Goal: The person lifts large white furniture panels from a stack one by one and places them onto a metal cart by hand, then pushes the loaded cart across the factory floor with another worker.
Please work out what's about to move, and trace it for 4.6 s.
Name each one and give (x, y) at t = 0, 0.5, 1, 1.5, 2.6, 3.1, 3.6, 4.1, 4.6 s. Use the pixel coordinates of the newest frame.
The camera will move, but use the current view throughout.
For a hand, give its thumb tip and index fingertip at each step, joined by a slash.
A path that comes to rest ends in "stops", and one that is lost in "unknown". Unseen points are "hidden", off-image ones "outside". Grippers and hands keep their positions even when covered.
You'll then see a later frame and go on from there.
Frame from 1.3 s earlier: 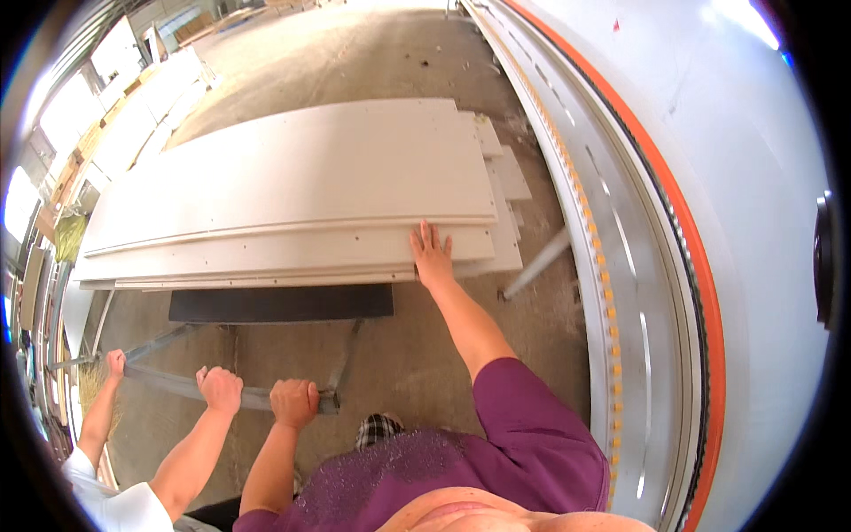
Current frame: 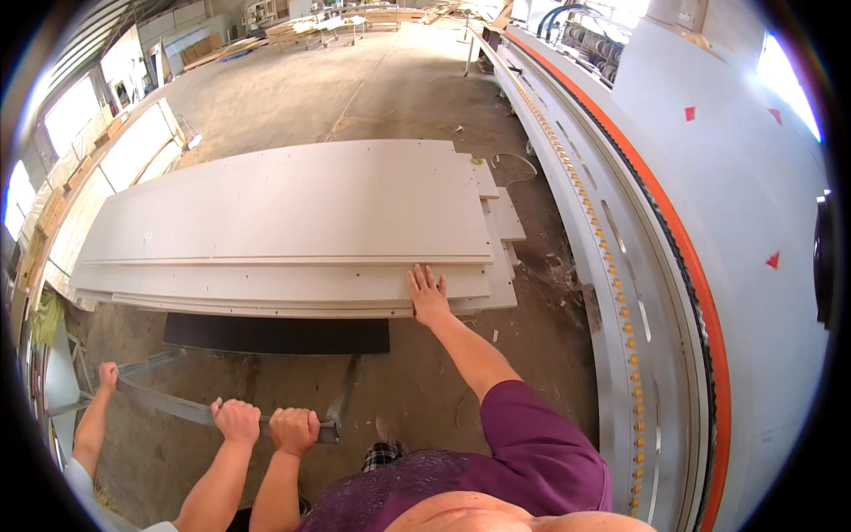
metal cart with black deck: (270, 346) (280, 225) (298, 152) (312, 108) (344, 64) (343, 55) (350, 56) (356, 60) (357, 62)
stack of large white panels: (306, 226) (311, 157) (328, 111) (338, 85) (361, 58) (357, 57) (361, 57) (368, 59) (369, 57)
left hand: (312, 414)/(307, 423) (315, 276)/(309, 286) (313, 186)/(308, 192) (325, 131)/(320, 135) (352, 74)/(348, 77) (362, 65)/(359, 66) (369, 67)/(366, 69) (369, 69)/(367, 71) (370, 73)/(367, 75)
right hand: (421, 304)/(411, 271) (414, 216)/(405, 189) (399, 162)/(392, 138) (399, 123)/(391, 106) (403, 83)/(399, 72) (405, 78)/(404, 66) (411, 80)/(409, 68) stops

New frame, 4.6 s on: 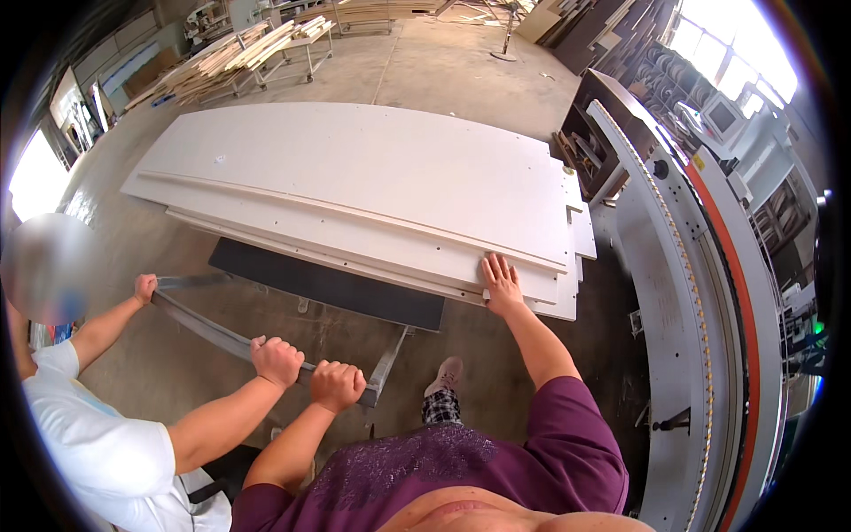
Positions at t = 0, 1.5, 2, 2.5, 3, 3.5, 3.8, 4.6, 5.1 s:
metal cart with black deck: (316, 295) (331, 307) (343, 288) (357, 288) (357, 274) (356, 252) (359, 246) (350, 253) (382, 231)
stack of large white panels: (372, 193) (375, 194) (401, 177) (427, 189) (419, 188) (417, 185) (415, 180) (401, 171) (446, 179)
left hand: (359, 372)/(352, 379) (358, 370)/(353, 376) (356, 373)/(350, 380) (360, 366)/(353, 373) (363, 355)/(357, 362) (363, 338)/(357, 346) (361, 315)/(356, 322) (374, 297)/(367, 310) (377, 294)/(370, 302)
right hand: (487, 301)/(486, 258) (482, 298)/(487, 255) (477, 299)/(478, 258) (481, 289)/(478, 257) (489, 287)/(479, 262) (490, 285)/(481, 261) (487, 272)/(479, 250) (488, 266)/(483, 244) (493, 267)/(490, 244)

